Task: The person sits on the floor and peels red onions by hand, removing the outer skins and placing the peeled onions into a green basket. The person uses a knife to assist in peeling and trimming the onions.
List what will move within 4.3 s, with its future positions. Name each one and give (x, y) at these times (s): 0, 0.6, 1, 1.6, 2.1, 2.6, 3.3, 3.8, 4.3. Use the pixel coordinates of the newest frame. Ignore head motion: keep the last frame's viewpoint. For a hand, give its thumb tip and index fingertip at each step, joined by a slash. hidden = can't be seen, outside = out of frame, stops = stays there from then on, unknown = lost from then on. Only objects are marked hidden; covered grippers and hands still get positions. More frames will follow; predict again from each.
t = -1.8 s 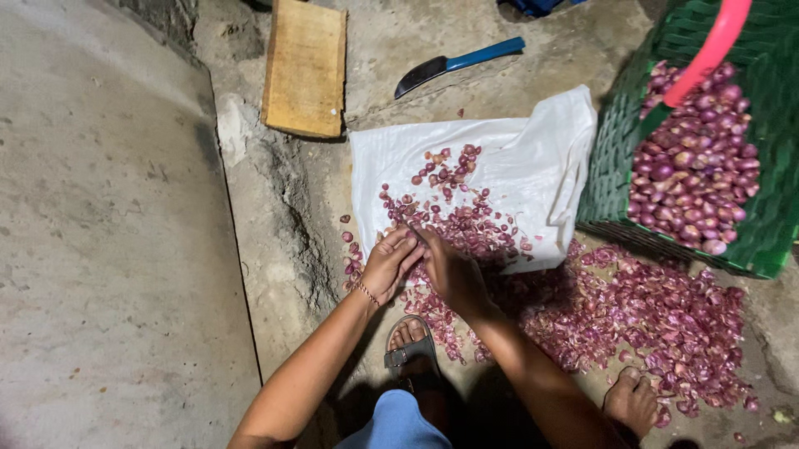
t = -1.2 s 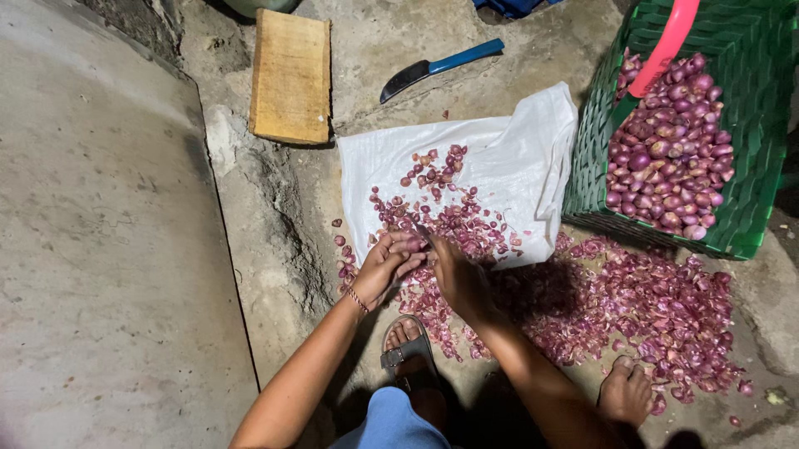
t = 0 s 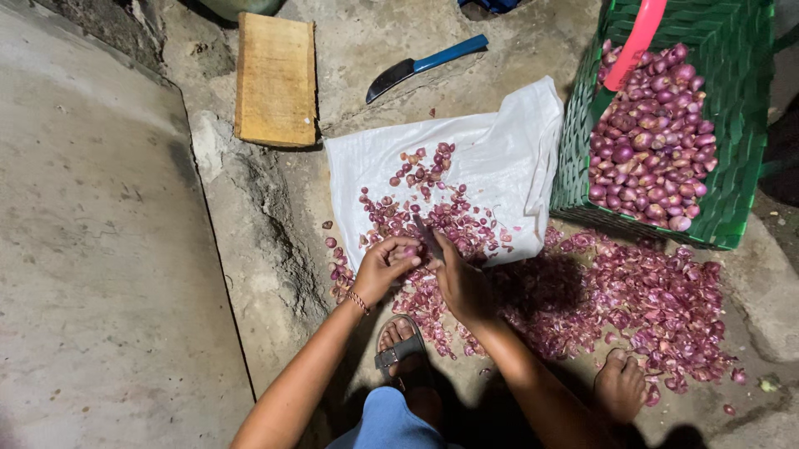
dark-bladed peeling knife: (431, 241) (420, 255) (423, 258) (430, 256) (439, 249) (421, 260) (415, 204) (395, 217) (400, 208)
first handful of small red onions: (408, 252) (407, 257) (408, 255) (409, 248) (411, 257) (402, 260) (385, 267) (390, 261) (384, 258)
left hand: (418, 261)/(418, 249) (422, 268)/(418, 255) (420, 265)/(413, 255) (418, 255)/(417, 239) (423, 264)/(422, 248) (417, 271)/(414, 260) (382, 253)/(390, 252) (378, 238)/(397, 246) (377, 239)/(389, 238)
right hand: (441, 266)/(444, 234) (439, 277)/(427, 246) (435, 276)/(431, 250) (441, 268)/(430, 241) (453, 270)/(450, 243) (437, 281)/(429, 255) (428, 211)/(426, 205) (395, 231)/(398, 223) (390, 229)/(392, 223)

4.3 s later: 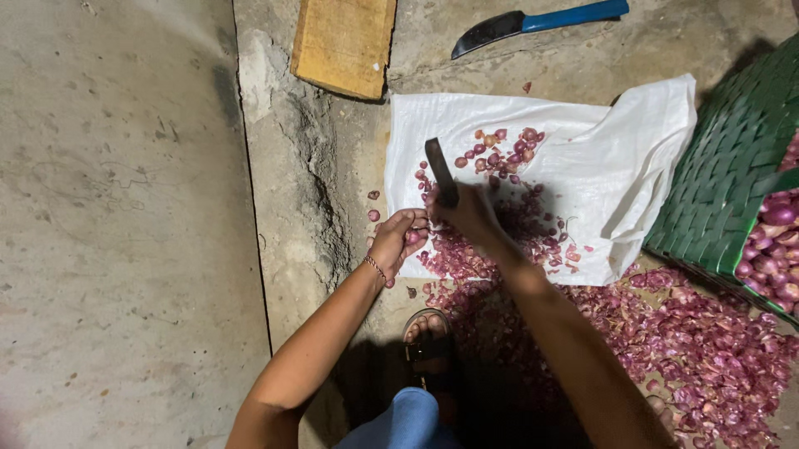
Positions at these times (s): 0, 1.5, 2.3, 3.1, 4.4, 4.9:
dark-bladed peeling knife: (446, 187) (451, 234) (470, 234) (476, 239) (462, 250) (489, 236)
first handful of small red onions: (413, 236) (437, 251) (446, 247) (451, 247) (433, 246) (768, 241)
left hand: (411, 214)/(424, 215) (440, 233)/(448, 213) (448, 241)/(455, 233) (447, 240)/(458, 231) (440, 244)/(444, 232) outside/(784, 204)
right hand: (430, 209)/(433, 202) (456, 257)/(460, 231) (477, 252)/(475, 236) (476, 263)/(482, 234) (473, 266)/(468, 236) (482, 275)/(482, 266)

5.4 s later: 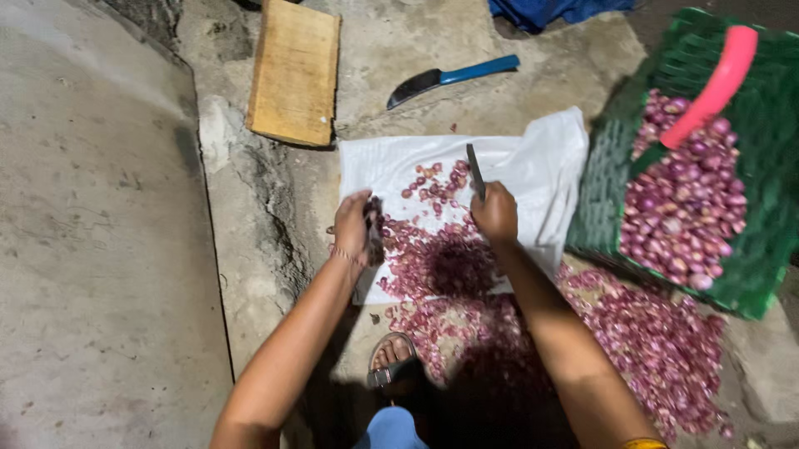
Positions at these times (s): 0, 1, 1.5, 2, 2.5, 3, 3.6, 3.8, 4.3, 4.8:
dark-bladed peeling knife: (478, 182) (429, 212) (417, 229) (424, 239) (415, 247) (408, 263) (413, 270) (420, 261) (426, 268) (426, 266)
second handful of small red onions: hidden (412, 245) (403, 256) (396, 251) (399, 255) (391, 267) (396, 270) (407, 270) (407, 272) (402, 263)
left hand: (363, 195)/(373, 193) (399, 220)/(424, 229) (396, 238)/(415, 237) (399, 247)/(405, 238) (402, 256)/(409, 243) (406, 274)/(409, 273) (408, 275)/(412, 276) (409, 274)/(415, 270) (411, 274)/(419, 267) (415, 269)/(418, 253)
right hand: (474, 193)/(475, 186) (422, 238)/(424, 222) (408, 251)/(405, 239) (417, 245)/(416, 231) (423, 267)/(422, 249) (426, 282)/(416, 259) (426, 291)/(423, 269) (431, 287)/(427, 266) (429, 288)/(429, 269) (431, 283)/(431, 255)

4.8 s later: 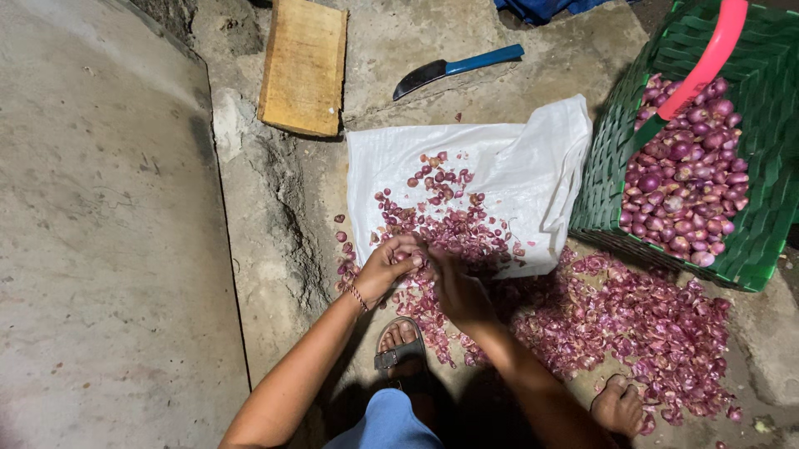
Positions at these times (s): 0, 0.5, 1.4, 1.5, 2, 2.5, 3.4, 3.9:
dark-bladed peeling knife: (431, 257) (426, 261) (439, 258) (455, 251) (455, 260) (425, 286) (421, 287) (451, 187)
second handful of small red onions: (407, 256) (403, 260) (382, 254) (364, 246) (404, 269) (405, 298) (409, 293) (395, 293)
left hand: (420, 261)/(422, 246) (419, 265)/(418, 254) (388, 248)/(391, 238) (367, 236)/(370, 227) (417, 269)/(418, 250) (411, 293)/(412, 274) (409, 293)/(412, 282) (390, 278)/(398, 284)
right hand: (435, 274)/(435, 247) (434, 280)/(434, 255) (450, 272)/(446, 262) (463, 266)/(458, 262) (458, 274)/(455, 252) (428, 300)/(423, 275) (427, 306)/(426, 288) (450, 210)/(461, 199)

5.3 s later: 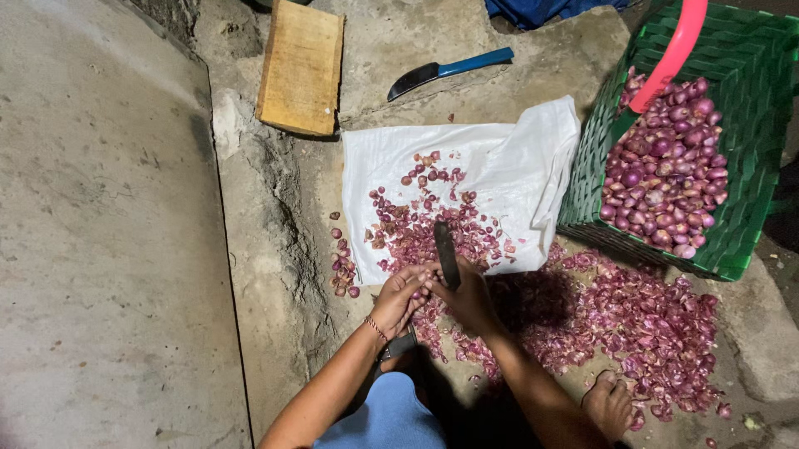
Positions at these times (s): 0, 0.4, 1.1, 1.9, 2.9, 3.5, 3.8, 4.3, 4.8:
dark-bladed peeling knife: (448, 264) (429, 273) (429, 266) (431, 276) (432, 272) (458, 265) (439, 274) (460, 271) (450, 230)
second handful of small red onions: (422, 286) (408, 279) (408, 275) (415, 283) (413, 281) (421, 287) (424, 290) (426, 290) (620, 202)
left hand: (424, 276)/(433, 269) (422, 276)/(424, 275) (422, 276)/(424, 265) (421, 275)/(425, 265) (428, 286)/(431, 274) (423, 274)/(430, 267) (429, 275)/(432, 268) (428, 276)/(438, 271) (638, 169)/(640, 183)
right hand: (430, 283)/(434, 267) (438, 292)/(435, 265) (438, 284)/(437, 267) (438, 294)/(436, 269) (447, 294)/(441, 271) (462, 283)/(464, 261) (446, 299)/(446, 267) (460, 284)/(456, 267) (480, 270)/(481, 262)

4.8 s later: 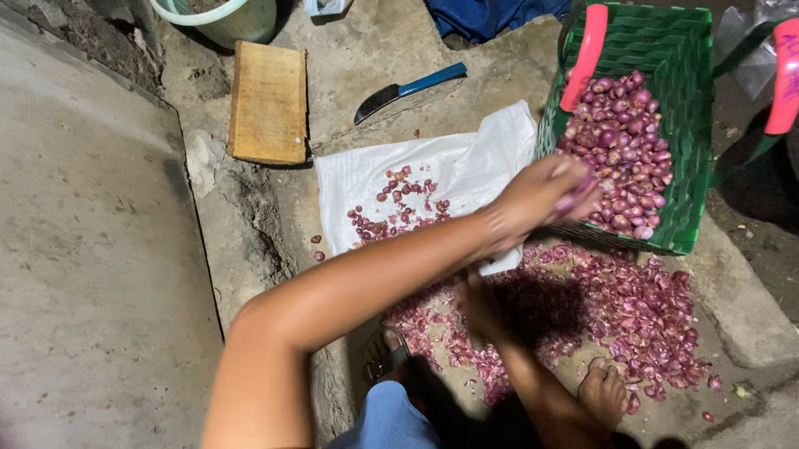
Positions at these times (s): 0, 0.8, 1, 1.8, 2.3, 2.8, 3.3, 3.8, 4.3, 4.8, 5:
dark-bladed peeling knife: (426, 238) (411, 187) (405, 203) (378, 201) (397, 225) (406, 240) (421, 256) (417, 262) (407, 259) (405, 265) (406, 274)
third handful of small red onions: hidden hidden (387, 246) (375, 245) (373, 251) (382, 262) (388, 275) stops
left hand: (584, 163)/(590, 175) (375, 234)/(387, 236) (374, 233)/(392, 233) (367, 230)/(381, 230) (374, 242)/(378, 240) (383, 257)/(390, 253) (397, 274)/(401, 270) (395, 276)/(397, 263) (395, 275)/(400, 264) (396, 275)/(400, 270) (398, 278)/(401, 276)
right hand: (458, 275)/(460, 266) (411, 196)/(414, 188) (399, 221)/(407, 215) (386, 201)/(383, 201) (383, 237)/(380, 231) (387, 254)/(387, 248) (407, 272)/(404, 267) (415, 271)/(411, 250) (415, 278)/(412, 260) (415, 284)/(410, 266) (414, 294)/(415, 267)

